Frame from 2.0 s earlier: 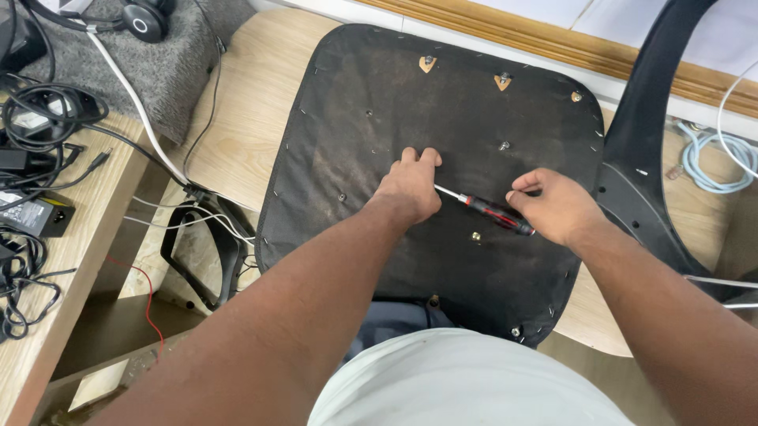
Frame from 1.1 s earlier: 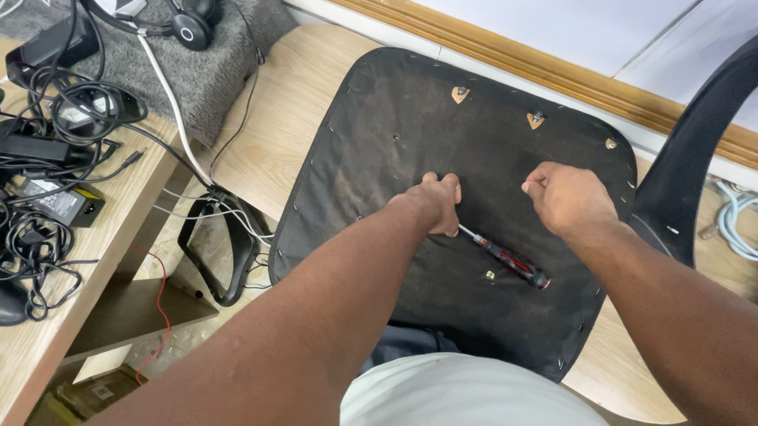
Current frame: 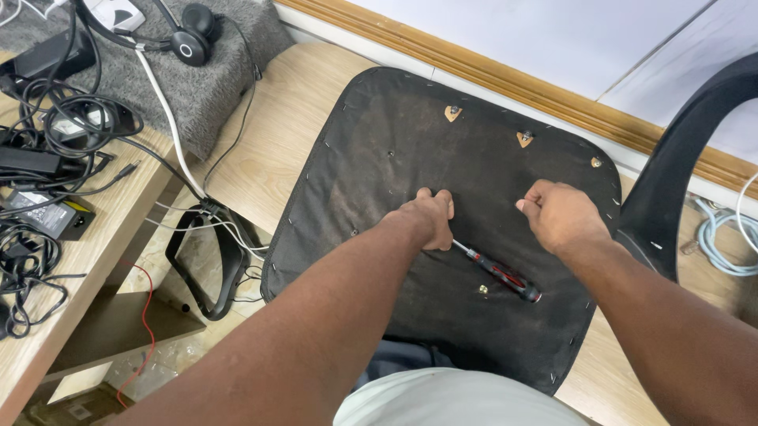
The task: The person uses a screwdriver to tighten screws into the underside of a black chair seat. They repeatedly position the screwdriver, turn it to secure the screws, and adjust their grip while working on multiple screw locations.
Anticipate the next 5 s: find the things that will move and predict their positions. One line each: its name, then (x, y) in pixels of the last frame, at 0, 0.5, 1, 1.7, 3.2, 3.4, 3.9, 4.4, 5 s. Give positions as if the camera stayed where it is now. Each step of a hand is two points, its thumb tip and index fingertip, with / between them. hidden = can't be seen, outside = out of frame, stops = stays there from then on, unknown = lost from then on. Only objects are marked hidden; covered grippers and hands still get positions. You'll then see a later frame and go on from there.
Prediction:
right hand: (519, 203)/(531, 203) (519, 196)/(538, 184) (518, 205)/(530, 191) (517, 201)/(537, 187) (524, 206)/(524, 197) (524, 206)/(533, 199) (525, 206)/(534, 189) (527, 208)/(532, 197) (523, 207)/(537, 189)

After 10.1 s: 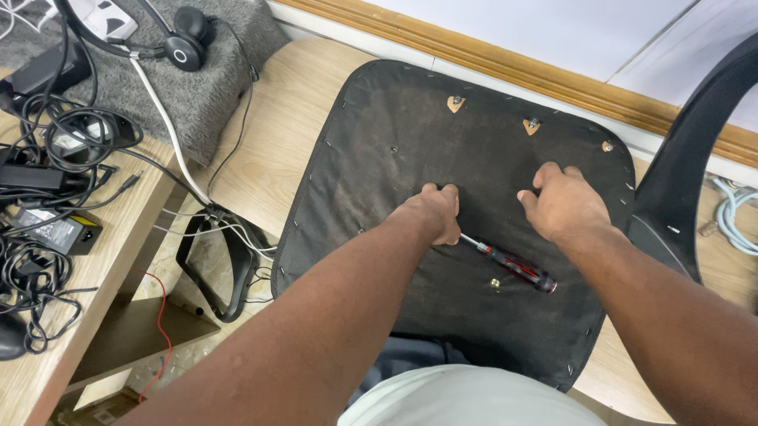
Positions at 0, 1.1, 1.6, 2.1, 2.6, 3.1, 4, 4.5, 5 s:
red and black screwdriver: (507, 260) (510, 245) (567, 196) (624, 187) (618, 196) (643, 162) (614, 170) stops
small metal screw: hidden (529, 188) (529, 188) (529, 188) hidden hidden (547, 191) stops
left hand: (446, 237)/(452, 204) (468, 239)/(453, 228) (495, 220)/(482, 222) (518, 242)/(518, 236) (536, 219)/(549, 202) (534, 216)/(557, 175) (547, 197)/(543, 194) (552, 193)/(545, 192) (556, 195)/(555, 189)
right hand: (524, 193)/(544, 179) (508, 261)/(510, 236) (585, 188)/(584, 168) (614, 187)/(632, 174) (616, 186)/(638, 167) (651, 156)/(680, 136) (627, 151)/(655, 137) (625, 156)/(659, 137) (618, 153)/(652, 135)

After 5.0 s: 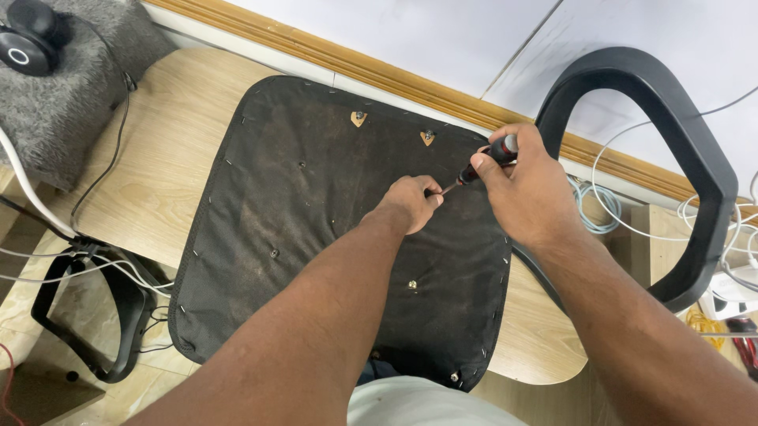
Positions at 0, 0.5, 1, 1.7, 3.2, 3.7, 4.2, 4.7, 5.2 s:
red and black screwdriver: (475, 172) (472, 171) (472, 168) (456, 165) (459, 162) (458, 161) (453, 172) (465, 168) (464, 172)
small metal screw: (437, 196) (435, 195) (433, 199) (423, 195) stops
left hand: (440, 199)/(439, 195) (439, 198)/(438, 196) (432, 203)/(431, 194) (386, 230)/(410, 193) (361, 246)/(353, 186) stops
right hand: (479, 159)/(499, 146) (474, 158)/(495, 146) (474, 167)/(503, 139) (462, 157)/(470, 136) (472, 146)/(483, 117) (473, 146)/(473, 124) (444, 179)/(456, 166) (473, 157)/(482, 140) (464, 171)/(471, 147)

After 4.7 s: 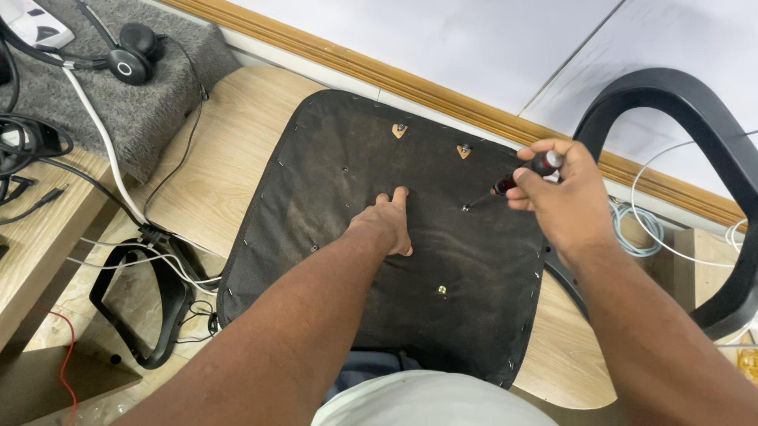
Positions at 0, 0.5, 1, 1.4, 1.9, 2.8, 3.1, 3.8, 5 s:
red and black screwdriver: (512, 181) (511, 185) (506, 178) (495, 176) (497, 176) stops
left hand: (408, 252)/(403, 191) (408, 252)/(401, 191) (408, 252)/(402, 191) (407, 252)/(401, 191) (406, 254)/(399, 191) (409, 243)/(422, 197) (432, 239)/(457, 201) (424, 242)/(448, 207) (417, 258)/(426, 197)
right hand: (521, 171)/(531, 154) (511, 183)/(520, 161) (503, 173)/(534, 142) (475, 167)/(490, 137) (494, 178)/(493, 154) (517, 146)/(539, 146) (516, 164)/(523, 143) (501, 169)/(535, 166) (514, 164)/(533, 163)

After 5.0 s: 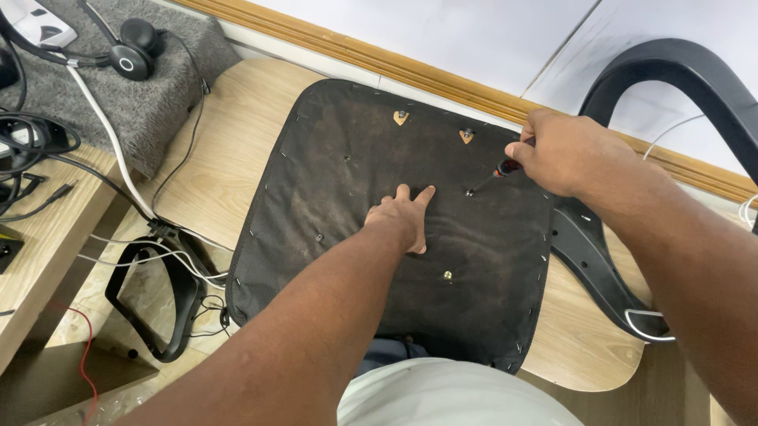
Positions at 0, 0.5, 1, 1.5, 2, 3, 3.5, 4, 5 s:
red and black screwdriver: (507, 167) (502, 163) (507, 165) (501, 170) (505, 172) (518, 193) (511, 190) (494, 169) (504, 161)
right hand: (519, 153)/(539, 151) (511, 161)/(517, 135) (518, 168)/(515, 137) (503, 166)/(517, 167) (509, 169)/(522, 163) (541, 197)/(528, 187) (512, 196)/(515, 188) (489, 145)/(490, 139) (514, 145)/(517, 131)

